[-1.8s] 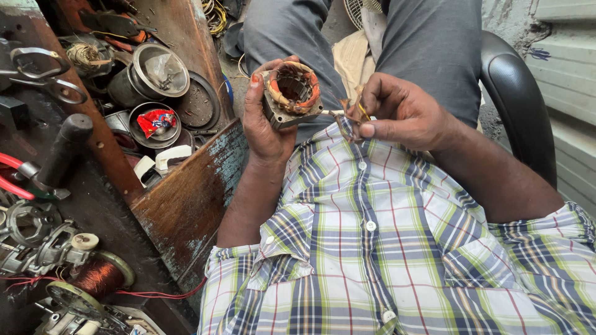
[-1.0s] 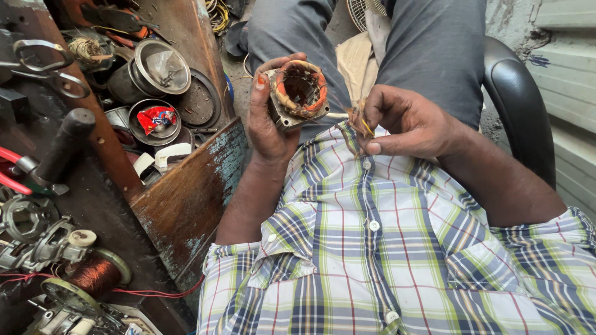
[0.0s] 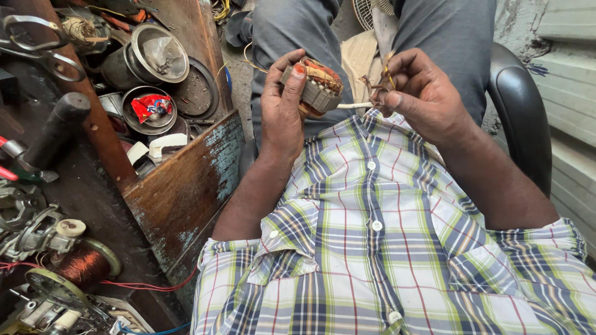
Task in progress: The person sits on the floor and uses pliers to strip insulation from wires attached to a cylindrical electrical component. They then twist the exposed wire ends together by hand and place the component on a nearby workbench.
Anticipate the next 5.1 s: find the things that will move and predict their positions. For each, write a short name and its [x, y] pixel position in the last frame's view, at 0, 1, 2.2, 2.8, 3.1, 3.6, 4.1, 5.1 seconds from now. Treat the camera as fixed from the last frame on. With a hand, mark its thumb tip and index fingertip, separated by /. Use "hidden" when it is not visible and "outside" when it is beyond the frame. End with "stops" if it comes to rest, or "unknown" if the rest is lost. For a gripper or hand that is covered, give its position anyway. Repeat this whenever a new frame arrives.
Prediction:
copper-wound motor stator: [317, 88] [318, 91] [315, 97] [219, 143] [145, 147] [88, 121] [78, 125] [81, 151]
sleeved bundle of lead wires: [378, 95] [382, 98] [378, 112] [270, 145] [185, 156] [106, 131] [117, 126] [117, 147]
left hand: [296, 71]/[300, 53] [291, 73]/[303, 58] [291, 100]/[305, 62] [185, 177]/[191, 114] [119, 189]/[106, 130] [65, 147]/[30, 112] [51, 150]/[35, 119] [85, 176]/[38, 174]
right hand: [395, 94]/[391, 71] [394, 103]/[389, 76] [392, 113]/[386, 92] [277, 140]/[271, 121] [186, 154]/[179, 137] [95, 126]/[92, 114] [104, 115]/[101, 106] [110, 140]/[101, 133]

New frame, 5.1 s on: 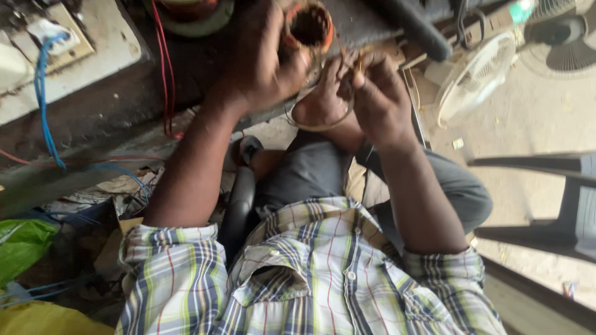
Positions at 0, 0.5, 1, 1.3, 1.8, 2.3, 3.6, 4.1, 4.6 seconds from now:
copper-wound motor stator: [308, 31] [309, 48] [312, 52] [310, 51] stops
sleeved bundle of lead wires: [348, 79] [352, 95] [348, 112] [349, 113] [350, 108] [344, 110] [325, 109] [316, 115] [316, 113]
left hand: [305, 51]/outside [310, 86]/[302, 5] [307, 89]/[315, 15] [311, 91]/[310, 13] [305, 107]/[282, 65] [317, 116]/[326, 116] [314, 131]/[314, 122] [308, 142]/[307, 127] [308, 143]/[307, 131]
right hand: [361, 77]/[360, 64] [365, 99]/[361, 89] [360, 120]/[358, 102] [359, 118]/[358, 108] [370, 105]/[365, 99] [363, 106]/[361, 94] [407, 81]/[409, 69] [409, 68]/[415, 58] [308, 127]/[314, 120]

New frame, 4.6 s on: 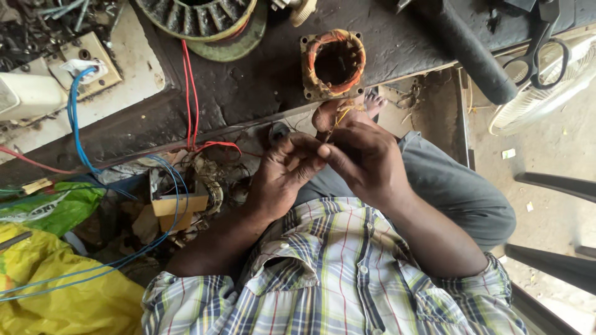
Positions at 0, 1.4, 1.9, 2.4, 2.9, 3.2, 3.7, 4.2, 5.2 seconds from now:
left hand: [319, 161]/[319, 147] [322, 162]/[308, 146] [326, 161]/[313, 152] [317, 157]/[318, 136] [314, 133]/[322, 130] [320, 138]/[325, 136] [315, 131]/[322, 127] [327, 141]/[330, 129] [327, 143]/[332, 137]
right hand: [320, 149]/[327, 141] [324, 144]/[321, 153] [325, 137]/[324, 149] [330, 141]/[325, 147] [329, 149]/[330, 146] [333, 164]/[333, 151] [333, 143]/[339, 141] [334, 149]/[340, 140] [345, 152]/[351, 151]

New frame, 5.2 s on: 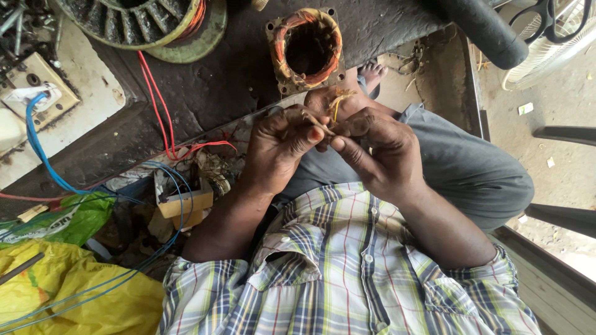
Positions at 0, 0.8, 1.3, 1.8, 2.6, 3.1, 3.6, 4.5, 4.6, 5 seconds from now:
red-handled cutting pliers: hidden hidden hidden hidden hidden hidden [493, 76] [338, 134] stops
sleeved bundle of lead wires: [330, 125] [331, 124] [327, 126] [327, 118] [319, 114] [313, 115] [309, 115] [314, 117] stops
left hand: [316, 135]/[321, 128] [318, 128]/[317, 121] [308, 136]/[311, 125] [318, 141]/[317, 128] [317, 148]/[319, 131] [312, 149]/[303, 137] [298, 143]/[296, 128] [306, 141]/[303, 134] stops
right hand: [336, 143]/[342, 142] [326, 143]/[333, 137] [335, 148]/[340, 142] [332, 146]/[338, 135] outside [249, 61]/[236, 39] [436, 126]/[423, 97] [346, 155]/[336, 109] [347, 156]/[336, 107] [334, 158]/[329, 121]

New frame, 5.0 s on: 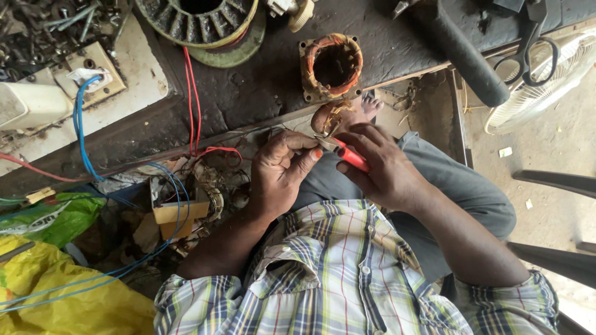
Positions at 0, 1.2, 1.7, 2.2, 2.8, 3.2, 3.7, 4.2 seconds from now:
red-handled cutting pliers: [342, 150] [335, 153] [334, 156] [339, 161] [337, 159] [335, 159] [341, 170] [341, 170]
left hand: [317, 154]/[316, 146] [318, 154]/[316, 147] [310, 152]/[313, 144] [313, 156]/[316, 148] [315, 153]/[316, 145] [317, 152]/[312, 147] [297, 135]/[295, 129] [308, 147]/[301, 127]
right hand: [339, 169]/[337, 135] [329, 166]/[331, 146] [331, 169]/[332, 135] [333, 172]/[336, 148] [332, 175]/[332, 152] [329, 173]/[333, 153] [336, 179]/[335, 157] [339, 189]/[335, 168]

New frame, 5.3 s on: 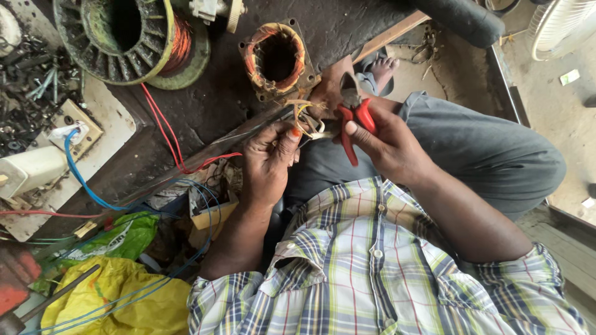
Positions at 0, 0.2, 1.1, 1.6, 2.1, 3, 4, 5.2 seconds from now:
red-handled cutting pliers: [353, 112] [350, 123] [365, 102] [359, 107] [350, 110] [383, 100] [353, 92] [366, 104]
left hand: [297, 131]/[305, 129] [295, 132]/[304, 133] [294, 131]/[301, 131] [306, 131]/[298, 128] [296, 126]/[297, 115] [307, 126]/[308, 120] [296, 121]/[300, 108] [313, 137]/[307, 126]
right hand: [349, 128]/[340, 119] [350, 135]/[342, 123] [331, 125]/[338, 111] [334, 118]/[337, 113] [330, 121]/[331, 112] [344, 114]/[362, 92] [320, 121]/[331, 106] [333, 135]/[337, 117]

